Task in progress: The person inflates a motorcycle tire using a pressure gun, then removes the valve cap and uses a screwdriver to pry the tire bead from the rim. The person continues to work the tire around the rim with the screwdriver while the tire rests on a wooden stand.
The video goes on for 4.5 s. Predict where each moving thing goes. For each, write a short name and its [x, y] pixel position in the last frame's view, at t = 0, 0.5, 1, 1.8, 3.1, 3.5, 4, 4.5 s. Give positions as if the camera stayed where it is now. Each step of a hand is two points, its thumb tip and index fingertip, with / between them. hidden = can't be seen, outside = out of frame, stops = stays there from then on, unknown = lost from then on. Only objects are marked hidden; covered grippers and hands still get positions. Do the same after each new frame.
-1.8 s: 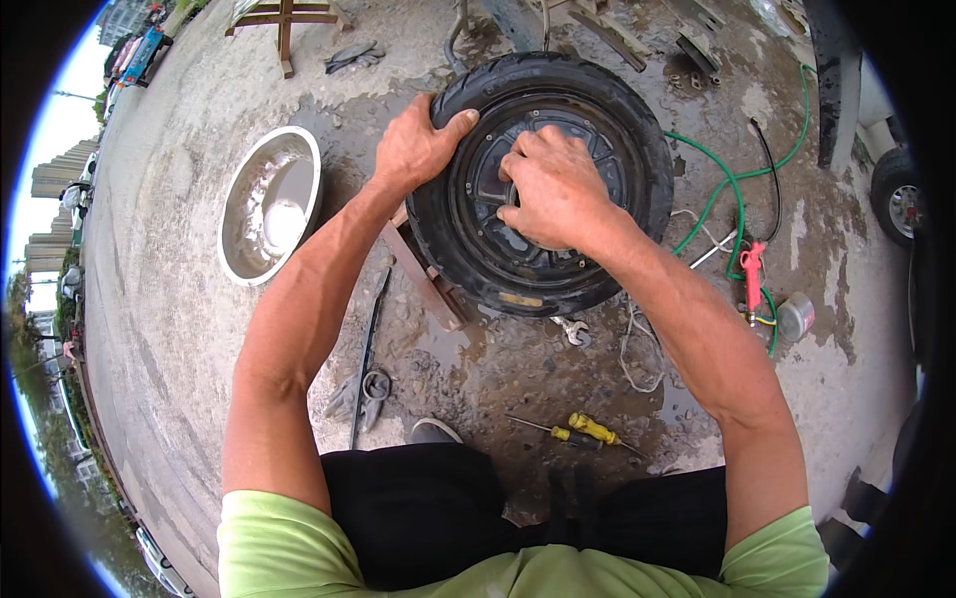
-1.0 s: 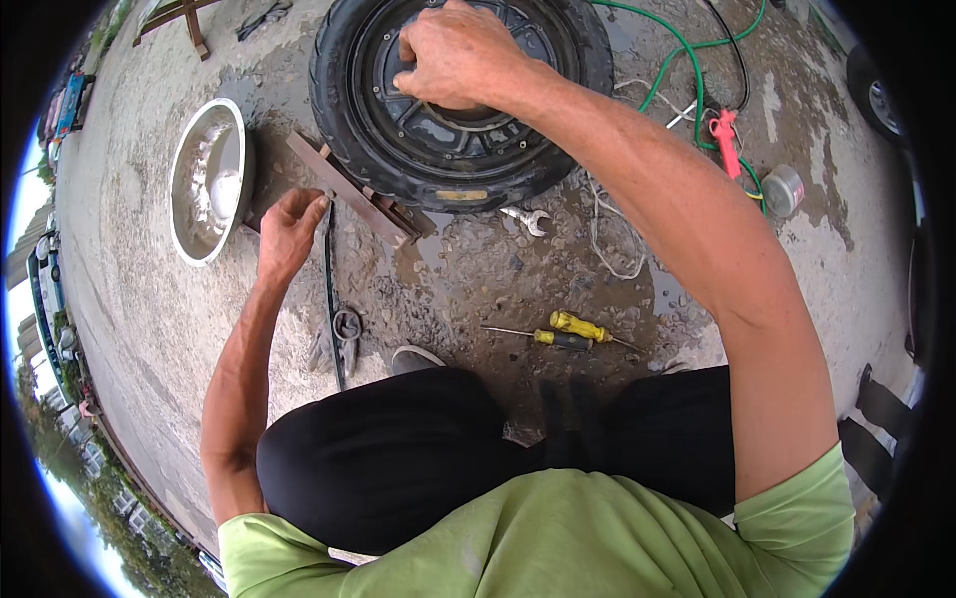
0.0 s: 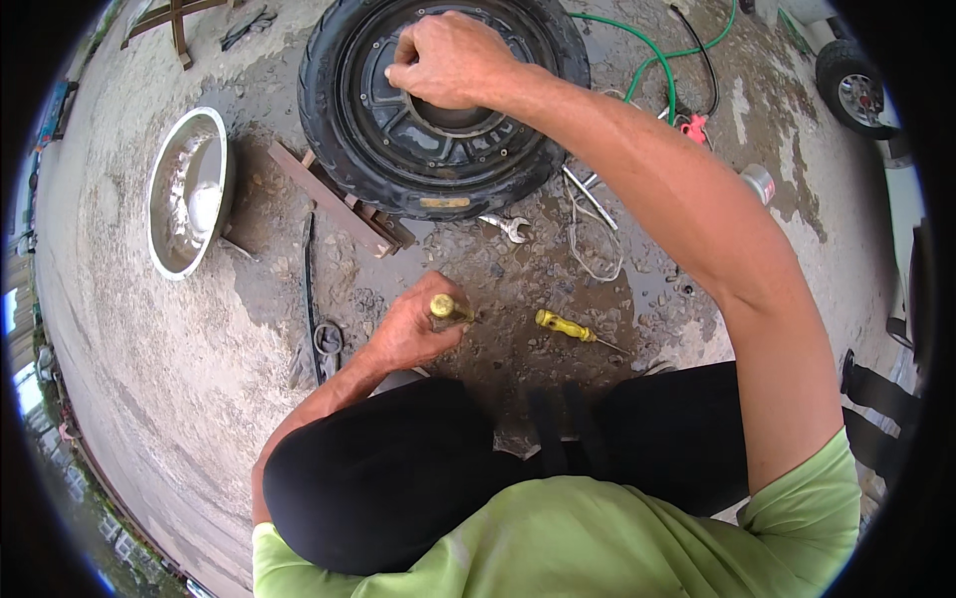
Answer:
black motorcycle wheel with tire: [444, 87] [430, 83] [433, 82] [363, 70] [429, 77] [426, 72] stops
yellow and black handled screwdriver: [451, 309] [294, 324] [236, 337] [387, 59] outside outside outside outside
left hand: [462, 329]/[463, 308] [384, 382]/[395, 301] [325, 394]/[338, 317] [409, 136]/[393, 66] [378, 61]/[358, 50] stops
right hand: [397, 76]/[407, 66] [428, 100]/[428, 78] [445, 115]/[440, 84] [389, 66]/[430, 64] outside outside outside outside

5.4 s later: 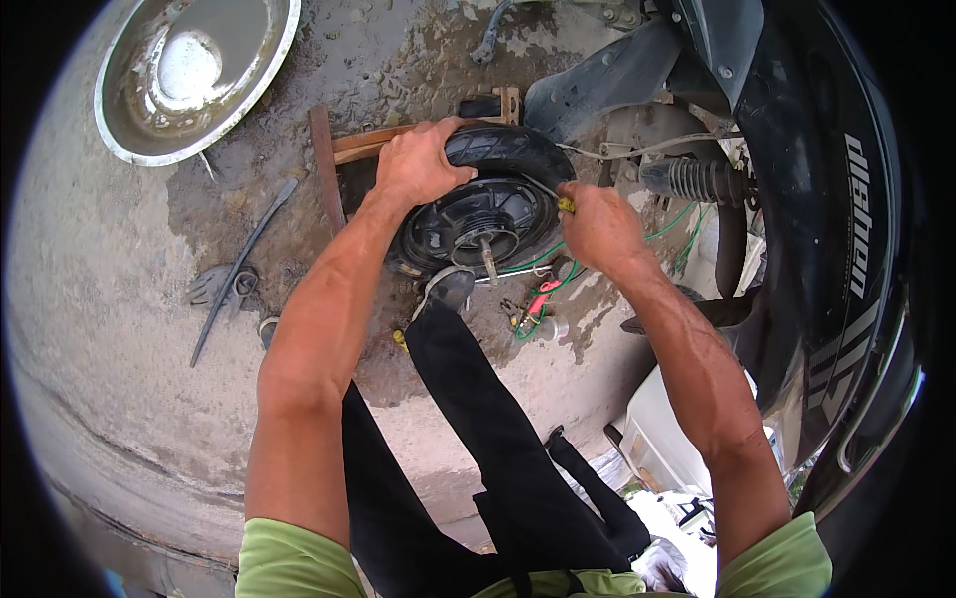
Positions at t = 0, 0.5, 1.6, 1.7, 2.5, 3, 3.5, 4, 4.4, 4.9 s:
black motorcycle wheel with tire: [485, 202] [474, 204] [476, 204] [475, 201] stops
yellow and black handled screwdriver: [565, 203] [571, 201] [589, 239] [589, 256] [570, 245] [544, 285] [546, 276] [545, 273] [549, 268] [557, 288]
left hand: [470, 176]/[464, 126] [459, 178]/[443, 121] [407, 216]/[371, 177] [406, 215]/[370, 176] [398, 219]/[361, 178] [398, 221]/[364, 176] [389, 241]/[353, 208] [391, 246]/[357, 214] [403, 255]/[363, 240] [404, 258]/[365, 240]
right hand: [567, 217]/[565, 194] [573, 213]/[568, 189] [585, 250]/[585, 224] [583, 269]/[586, 250] [567, 251]/[569, 235] [540, 290]/[542, 278] [540, 282]/[540, 271] [541, 278]/[542, 268] [545, 275]/[543, 265] [553, 295]/[560, 281]

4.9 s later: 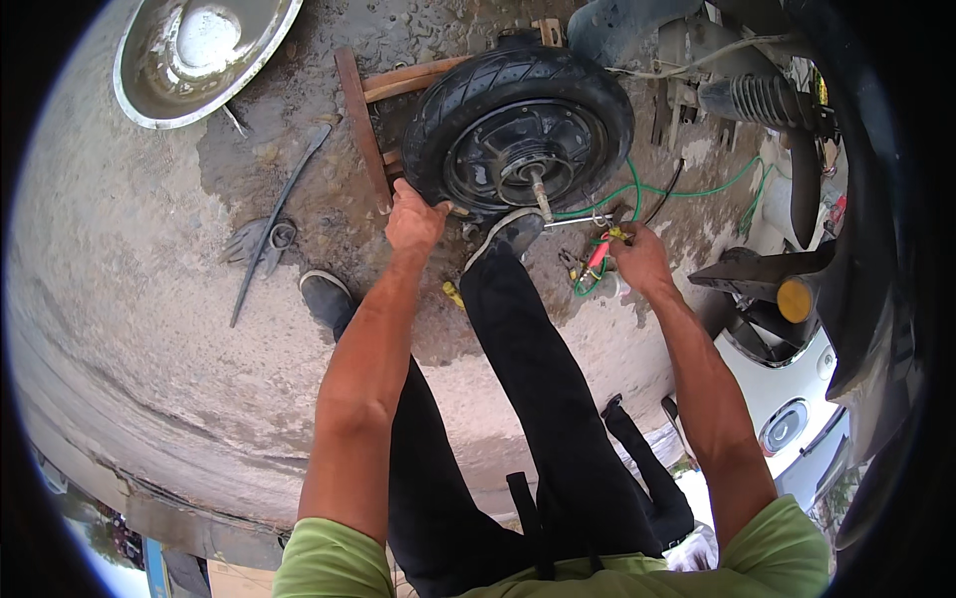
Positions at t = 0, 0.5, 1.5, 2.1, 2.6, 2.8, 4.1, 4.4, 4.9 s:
yellow and black handled screwdriver: [617, 233] [607, 146] [568, 119] [554, 140] [566, 114] [573, 129] [563, 175] [586, 176] [605, 153]
left hand: [448, 202]/[406, 186] [501, 108]/[468, 51] [497, 102]/[464, 52] [497, 103]/[466, 52] [500, 120]/[467, 49] [503, 121]/[468, 51] [493, 127]/[465, 54] [501, 112]/[470, 42] [499, 111]/[463, 55]
right hand: [613, 240]/[620, 226] [618, 161]/[615, 132] [552, 145]/[571, 144] [536, 156]/[556, 156] [550, 143]/[574, 155] [560, 149]/[581, 155] [552, 185]/[566, 166] [565, 176]/[581, 169] [603, 163]/[610, 158]

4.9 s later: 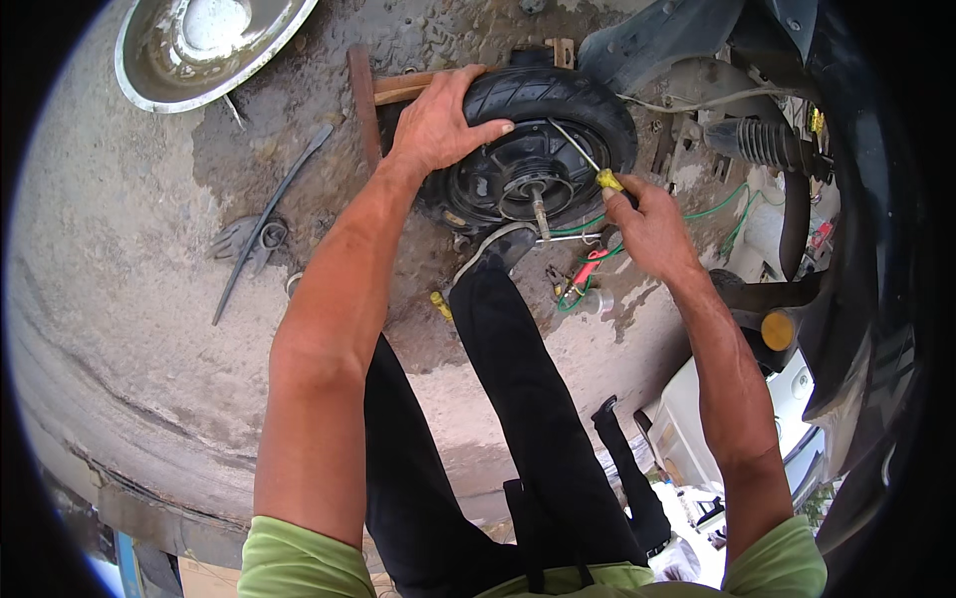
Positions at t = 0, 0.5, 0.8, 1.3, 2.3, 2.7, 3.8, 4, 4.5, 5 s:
yellow and black handled screwdriver: [608, 179] [597, 129] [590, 128] [580, 133] [591, 130] [585, 138] [568, 158] [574, 156] [588, 141] [598, 143]
metal tire lever with red grip: [235, 111] [235, 111] [235, 111] [235, 111] [235, 111] [235, 111] [235, 111] [235, 111] [232, 108] [175, 235]
left hand: [507, 129]/[476, 68] [517, 118]/[491, 67] [514, 114]/[489, 63] [512, 117]/[488, 64] [517, 122]/[490, 65] [518, 120]/[493, 62] [517, 136]/[492, 64] [519, 135]/[492, 63] [247, 114]/[231, 128] [199, 286]/[201, 298]
right hand: [607, 189]/[611, 183] [602, 131]/[617, 151] [589, 131]/[615, 160] [582, 143]/[594, 167] [591, 142]/[610, 159] [583, 151]/[595, 171] [563, 173]/[577, 179] [569, 167]/[583, 166] [572, 152]/[598, 165] [599, 159]/[622, 156]

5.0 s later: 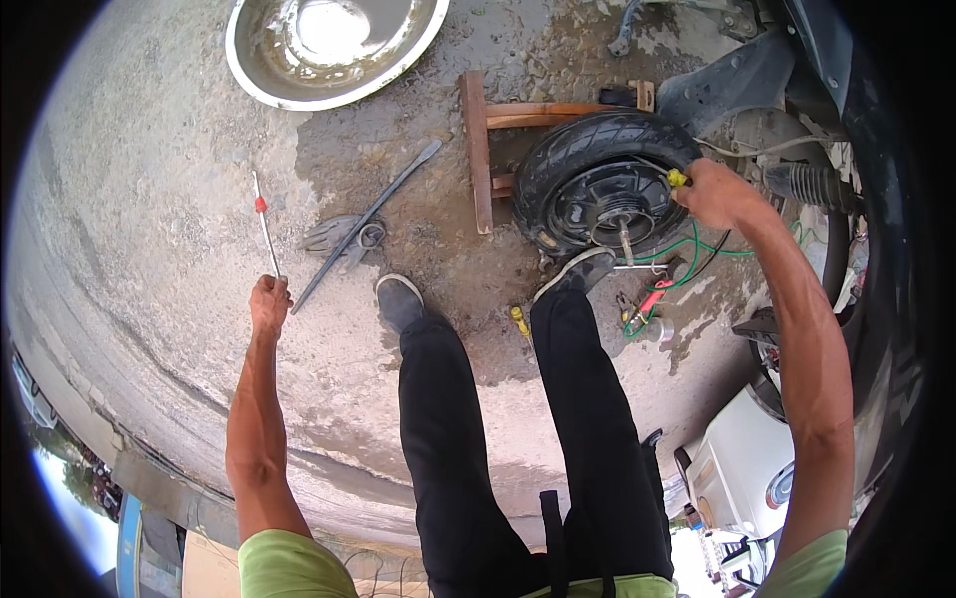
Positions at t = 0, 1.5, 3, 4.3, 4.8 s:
yellow and black handled screwdriver: [677, 178] [567, 167] [584, 119] stops
metal tire lever with red grip: [264, 224] [704, 253] [656, 225] [687, 174] [688, 172]
left hand: [282, 276]/[282, 288] [601, 187]/[576, 148] [610, 150]/[597, 104] stops
right hand: [678, 192]/[695, 190] [701, 309]/[702, 272] [648, 286]/[658, 259] [714, 198]/[703, 181] [710, 193]/[697, 180]

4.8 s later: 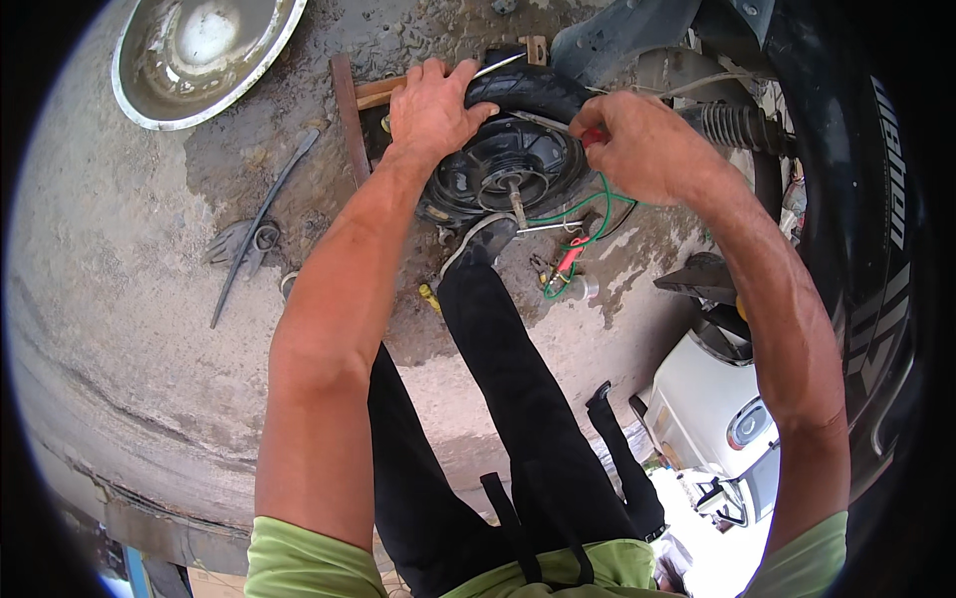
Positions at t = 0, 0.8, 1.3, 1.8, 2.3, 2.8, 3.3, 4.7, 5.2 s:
yellow and black handled screwdriver: [457, 82] [447, 82] [448, 85] [445, 87] [370, 155] [369, 233] [398, 162] [441, 173] [457, 200]
metal tire lever with red grip: [556, 126] [523, 177] [537, 175] [517, 181] [520, 177] [524, 174] [510, 170] [500, 176] [502, 177]
left hand: [489, 108]/[469, 64] [487, 114]/[467, 65] [488, 122]/[468, 67] [488, 130]/[463, 66] [401, 154]/[384, 134] [378, 259]/[377, 211] [399, 171]/[401, 152] [462, 189]/[453, 195] [477, 203]/[471, 213]
right hand: [599, 147]/[585, 134] [521, 232]/[540, 200] [539, 233]/[554, 208] [509, 226]/[522, 207] [504, 205]/[519, 202] [518, 202]/[545, 178] [494, 197]/[544, 171] [494, 210]/[541, 168] [497, 211]/[543, 171]

